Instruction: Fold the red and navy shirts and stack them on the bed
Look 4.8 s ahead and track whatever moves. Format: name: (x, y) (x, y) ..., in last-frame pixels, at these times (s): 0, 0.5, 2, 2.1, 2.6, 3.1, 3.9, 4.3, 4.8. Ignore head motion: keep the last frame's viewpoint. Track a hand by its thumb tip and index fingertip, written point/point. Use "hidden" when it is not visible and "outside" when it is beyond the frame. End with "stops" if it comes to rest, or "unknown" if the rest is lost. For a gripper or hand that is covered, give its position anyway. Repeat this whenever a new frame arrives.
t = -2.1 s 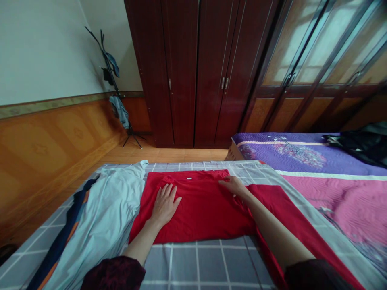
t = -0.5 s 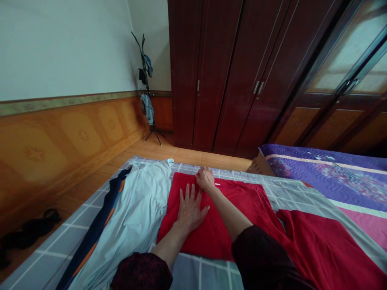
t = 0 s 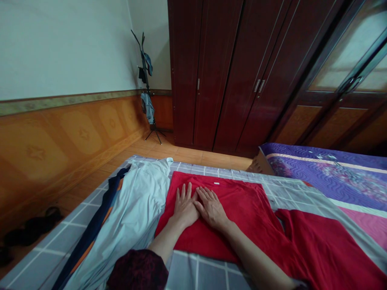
left hand: (200, 204)/(197, 188) (191, 193)/(190, 182) (184, 218)/(185, 199) (186, 227)/(189, 206) (187, 231)/(188, 207) (155, 224)/(153, 203) (200, 207)/(196, 190) (198, 201)/(199, 190) (201, 203)/(198, 190)

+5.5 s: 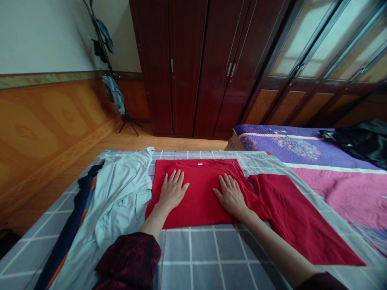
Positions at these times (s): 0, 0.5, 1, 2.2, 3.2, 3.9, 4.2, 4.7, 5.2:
right hand: (212, 189)/(217, 176) (213, 210)/(217, 191) (235, 200)/(242, 187) (223, 166)/(228, 159) (236, 159)/(240, 158) (230, 166)/(236, 161) (222, 183)/(226, 169) (256, 203)/(255, 196) (272, 215)/(273, 218)

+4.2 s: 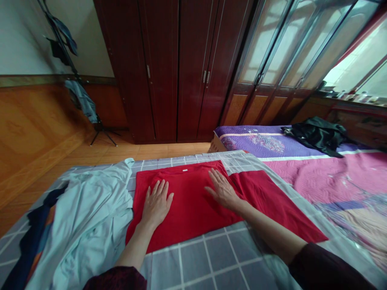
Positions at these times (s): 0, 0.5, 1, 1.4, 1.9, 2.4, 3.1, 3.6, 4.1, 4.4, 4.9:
red shirt: (187, 203) (187, 203) (187, 203) (187, 203) (187, 203) (188, 202) (187, 202) (189, 201) (165, 203) (161, 205) (160, 204)
right hand: (207, 187)/(210, 172) (241, 201)/(239, 194) (255, 210)/(256, 213) (242, 205)/(238, 194) (242, 204)/(241, 191) (250, 218)/(249, 213) (237, 208)/(242, 214) (236, 203)/(241, 204) unknown

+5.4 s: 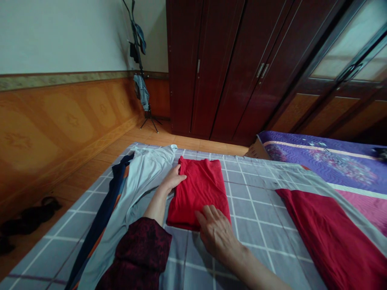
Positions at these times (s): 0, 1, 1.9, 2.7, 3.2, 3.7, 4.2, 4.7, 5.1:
red shirt: (200, 193) (206, 205) (212, 216) (211, 212) (211, 212) (212, 212) (212, 212) (211, 212) (213, 209)
left hand: (187, 177)/(188, 167) (190, 184)/(187, 172) (214, 191)/(206, 175) (212, 192)/(207, 175) (213, 192)/(206, 175) (213, 190)/(206, 173) (200, 181)/(194, 169) (196, 179)/(192, 168) (211, 192)/(213, 177)
right hand: (206, 226)/(198, 221) (249, 245)/(241, 244) (227, 178)/(223, 172) (234, 172)/(231, 172) (227, 177)/(225, 173) (226, 178)/(224, 176) (227, 177)/(225, 177) (232, 174)/(229, 174) (215, 182)/(211, 173)

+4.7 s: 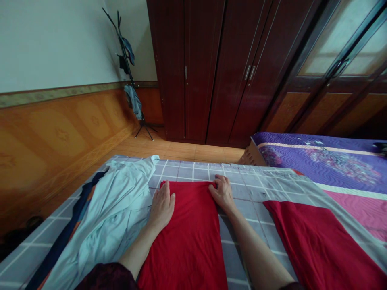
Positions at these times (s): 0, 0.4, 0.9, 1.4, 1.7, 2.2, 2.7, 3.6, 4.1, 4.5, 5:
left hand: (173, 195)/(169, 181) (187, 209)/(190, 191) (177, 198)/(174, 184) (180, 198)/(180, 187) (181, 199)/(183, 186) (181, 202)/(179, 187) (194, 207)/(197, 191) (185, 242)/(184, 214) (176, 229)/(178, 208) (196, 252)/(198, 222) (188, 246)/(181, 214)
right hand: (213, 185)/(211, 185) (192, 197)/(189, 186) (194, 195)/(202, 181) (184, 203)/(184, 188) (185, 203)/(183, 188) (186, 202)/(191, 185) (194, 197)/(199, 183) (192, 199)/(196, 185) (200, 241)/(196, 219) (201, 240)/(196, 217) (201, 245)/(194, 221)

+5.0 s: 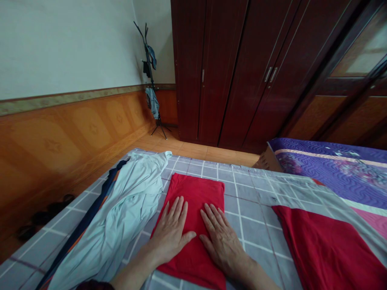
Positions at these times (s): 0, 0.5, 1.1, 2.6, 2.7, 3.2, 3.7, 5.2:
left hand: (193, 232)/(188, 204) (199, 253)/(199, 217) (187, 256)/(189, 216) (192, 269)/(189, 215) (186, 248)/(185, 211) (192, 246)/(192, 217) (184, 223)/(190, 204) (197, 210)/(191, 191)
right hand: (204, 234)/(200, 212) (205, 234)/(200, 212) (196, 242)/(196, 214) (194, 276)/(188, 235) (192, 275)/(183, 238) (187, 275)/(191, 234) (189, 241)/(184, 217) (201, 217)/(205, 199)

